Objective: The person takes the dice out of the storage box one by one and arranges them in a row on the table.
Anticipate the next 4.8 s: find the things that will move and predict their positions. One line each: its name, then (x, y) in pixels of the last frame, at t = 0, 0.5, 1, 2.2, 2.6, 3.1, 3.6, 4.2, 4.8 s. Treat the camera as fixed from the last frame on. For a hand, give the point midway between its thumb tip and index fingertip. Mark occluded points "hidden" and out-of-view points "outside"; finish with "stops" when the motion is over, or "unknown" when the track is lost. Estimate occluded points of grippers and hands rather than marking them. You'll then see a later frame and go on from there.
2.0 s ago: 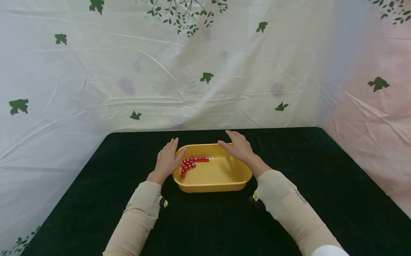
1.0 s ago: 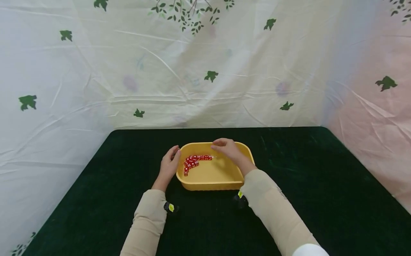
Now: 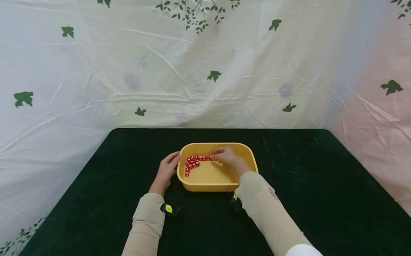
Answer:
red die with white dots: (212, 159) (211, 159) (211, 160) (209, 152) (217, 145) (238, 135) (252, 140) (261, 152) (260, 168)
right hand: (212, 155) (211, 159) (211, 160) (210, 152) (217, 144) (238, 134) (253, 140) (261, 151) (261, 165)

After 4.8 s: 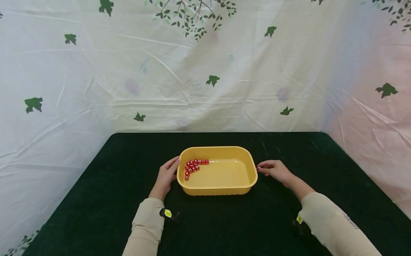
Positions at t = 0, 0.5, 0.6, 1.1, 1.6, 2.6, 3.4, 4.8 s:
right hand: (259, 167) (257, 170) (257, 170) (258, 170) (265, 163) (248, 134) (216, 140) (197, 163)

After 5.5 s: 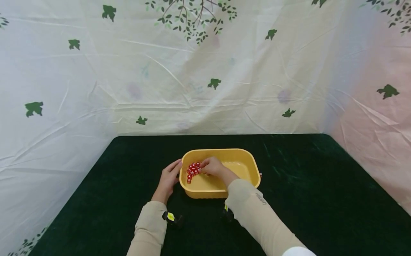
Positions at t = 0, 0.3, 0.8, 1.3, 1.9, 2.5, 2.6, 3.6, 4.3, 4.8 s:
red die with white dots: (200, 171) (200, 171) (201, 172) (201, 167) (208, 157) (231, 147) (236, 146) (263, 160) (265, 172) (264, 174)
right hand: (200, 169) (200, 170) (200, 171) (201, 167) (208, 157) (231, 148) (235, 147) (263, 159) (265, 170) (264, 173)

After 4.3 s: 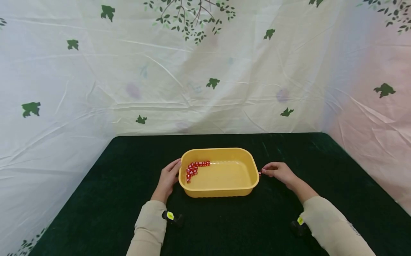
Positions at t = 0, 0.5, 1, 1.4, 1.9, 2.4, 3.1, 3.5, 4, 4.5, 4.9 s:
right hand: (263, 169) (262, 171) (262, 173) (261, 172) (265, 158) (256, 143) (228, 141) (213, 145) (201, 153) (195, 161) (194, 166)

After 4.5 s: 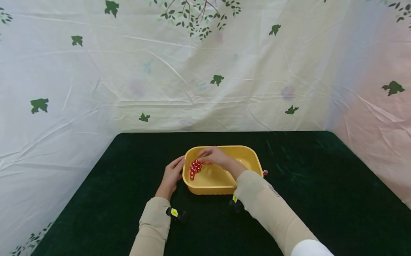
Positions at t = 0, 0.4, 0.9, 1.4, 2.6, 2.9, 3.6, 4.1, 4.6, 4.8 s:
red die with white dots: (199, 171) (199, 171) (199, 171) (199, 170) (200, 171) (201, 168) (213, 153) (229, 143) (253, 142) (261, 145)
right hand: (199, 158) (198, 163) (199, 167) (199, 168) (200, 171) (201, 168) (213, 153) (230, 144) (253, 141) (260, 145)

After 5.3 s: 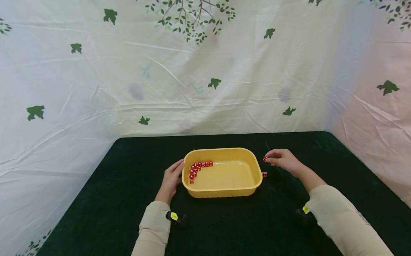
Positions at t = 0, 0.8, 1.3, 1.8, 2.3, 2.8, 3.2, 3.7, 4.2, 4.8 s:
red die with white dots: (265, 159) (270, 171) (269, 173) stops
right hand: (267, 158) (270, 169) (270, 171) (269, 170) (271, 159) (264, 145) (254, 139) (237, 139) (215, 148) (199, 158)

